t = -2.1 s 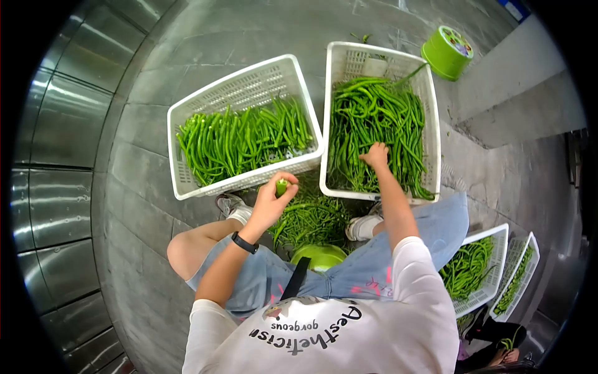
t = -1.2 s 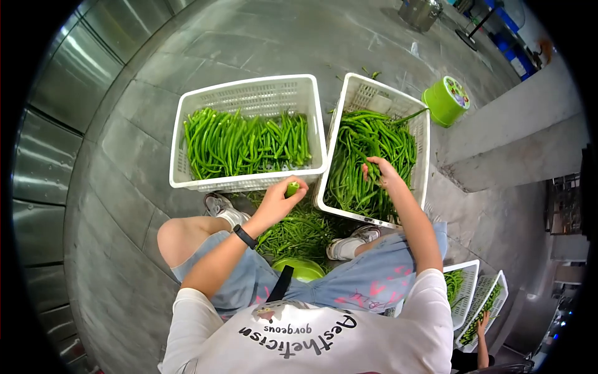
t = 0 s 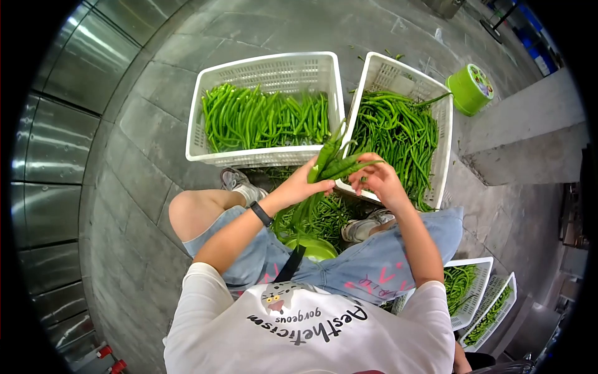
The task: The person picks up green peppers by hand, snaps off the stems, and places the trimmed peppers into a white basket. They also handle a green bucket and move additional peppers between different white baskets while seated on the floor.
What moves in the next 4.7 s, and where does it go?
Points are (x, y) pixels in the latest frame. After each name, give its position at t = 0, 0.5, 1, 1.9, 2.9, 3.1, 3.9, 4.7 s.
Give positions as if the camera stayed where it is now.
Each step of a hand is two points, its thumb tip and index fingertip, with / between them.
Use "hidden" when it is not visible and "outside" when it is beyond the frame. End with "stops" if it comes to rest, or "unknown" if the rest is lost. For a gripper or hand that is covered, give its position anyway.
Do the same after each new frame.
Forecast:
bunch of green peppers: (322, 176) (318, 184) (323, 178) (332, 182) (338, 191) (328, 186) (327, 203) (264, 157)
left hand: (334, 185)/(335, 157) (333, 192)/(338, 178) (334, 189)/(329, 164) (335, 199)/(334, 175) (338, 209)/(345, 181) (331, 203)/(333, 177) (325, 218)/(334, 196) (267, 137)/(266, 135)
right hand: (362, 175)/(356, 159) (348, 174)/(343, 180) (351, 172)/(352, 170) (346, 177)/(346, 176) (366, 170)/(359, 174) (367, 169)/(363, 168) (369, 169)/(365, 184) (331, 200)/(332, 195)

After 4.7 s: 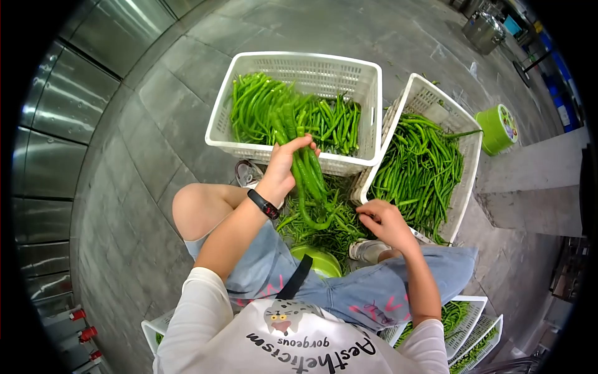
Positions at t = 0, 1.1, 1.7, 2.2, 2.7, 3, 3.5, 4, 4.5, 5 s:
bunch of green peppers: (301, 159) (326, 173) (294, 146) (289, 154) (303, 168) (307, 167) (303, 156) (311, 160) (314, 166) (311, 161)
left hand: (309, 138)/(308, 136) (336, 154)/(332, 152) (281, 114)/(284, 116) (279, 121)/(283, 118) (305, 139)/(302, 138) (302, 139)/(302, 142) (286, 125)/(295, 119) (297, 133)/(314, 121) (304, 137)/(316, 127) (300, 137)/(309, 127)
right hand: (361, 219)/(363, 213) (349, 197)/(341, 198) (363, 212)/(365, 210) (347, 205)/(343, 204) (331, 209)/(330, 211) (350, 192)/(347, 193) (356, 201)/(348, 199) (342, 211)/(334, 209) (331, 211)/(315, 220) (343, 199)/(334, 207)

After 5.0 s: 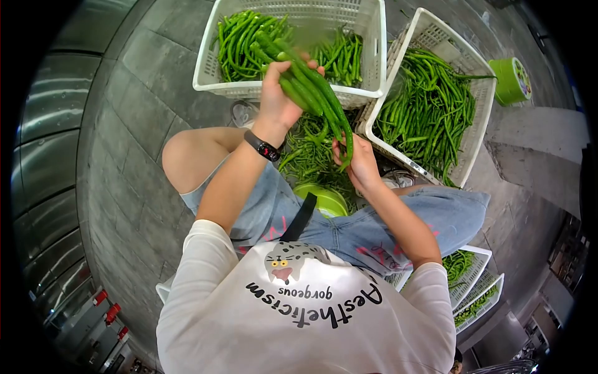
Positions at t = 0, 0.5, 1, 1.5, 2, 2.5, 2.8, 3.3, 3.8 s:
bunch of green peppers: (306, 91) (300, 88) (300, 89) (301, 91) (349, 148) (340, 141) (339, 137) (360, 146) (334, 153)
left hand: (291, 63)/(302, 53) (281, 60)/(292, 51) (281, 60)/(291, 54) (290, 63)/(300, 54) (368, 144)/(375, 129) (356, 120)/(359, 111) (356, 127)/(360, 115) (365, 117)/(371, 115) (332, 90)/(317, 76)
right hand: (346, 132)/(336, 141) (336, 140)/(330, 143) (335, 144)/(329, 143) (335, 148)/(329, 142) (367, 107)/(357, 96) (360, 119)/(361, 114) (373, 119)/(374, 115) (372, 111)/(357, 106) (330, 126)/(335, 109)

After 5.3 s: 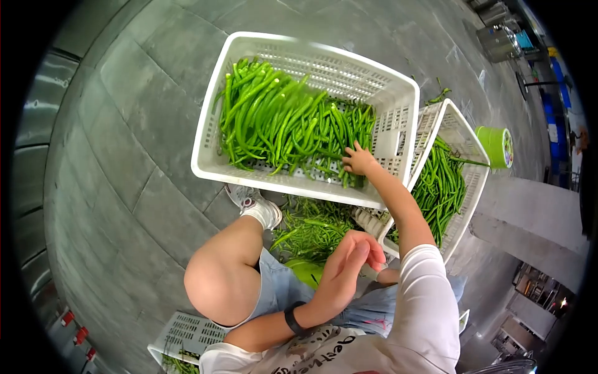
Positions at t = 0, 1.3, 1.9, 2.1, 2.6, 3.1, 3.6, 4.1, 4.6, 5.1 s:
bunch of green peppers: hidden (424, 237) (401, 274) (394, 277) (398, 273) (400, 280) (398, 283) (397, 280) (398, 288) (399, 294)
left hand: (362, 246)/(376, 250) (403, 260)/(404, 260) (396, 286)/(407, 266) (399, 291)/(401, 275) (406, 284)/(406, 272) (402, 292)/(403, 275) (406, 293)/(408, 274) (403, 288)/(404, 271) (403, 298)/(405, 282) (404, 306)/(410, 289)
right hand: (344, 169)/(341, 159) (424, 223)/(418, 225) (447, 278)/(422, 273) (429, 282)/(427, 260) (413, 271)/(410, 271) (439, 263)/(437, 257) (423, 275)/(419, 274) (421, 278)/(418, 272) (426, 279)/(420, 275) (425, 277)/(417, 279)

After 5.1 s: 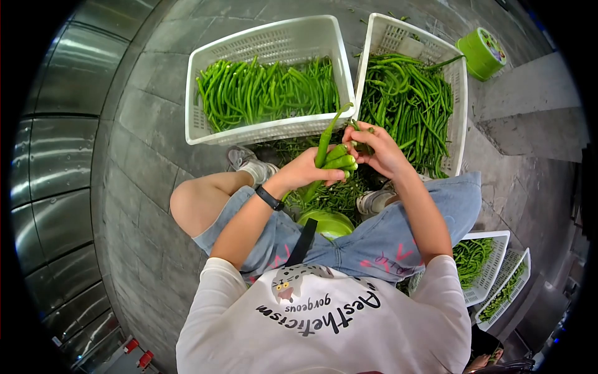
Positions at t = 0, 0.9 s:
bunch of green peppers: (331, 161) (339, 181)
left hand: (346, 176)/(354, 159) (349, 198)/(361, 173)
right hand: (352, 132)/(349, 140) (347, 139)/(347, 152)

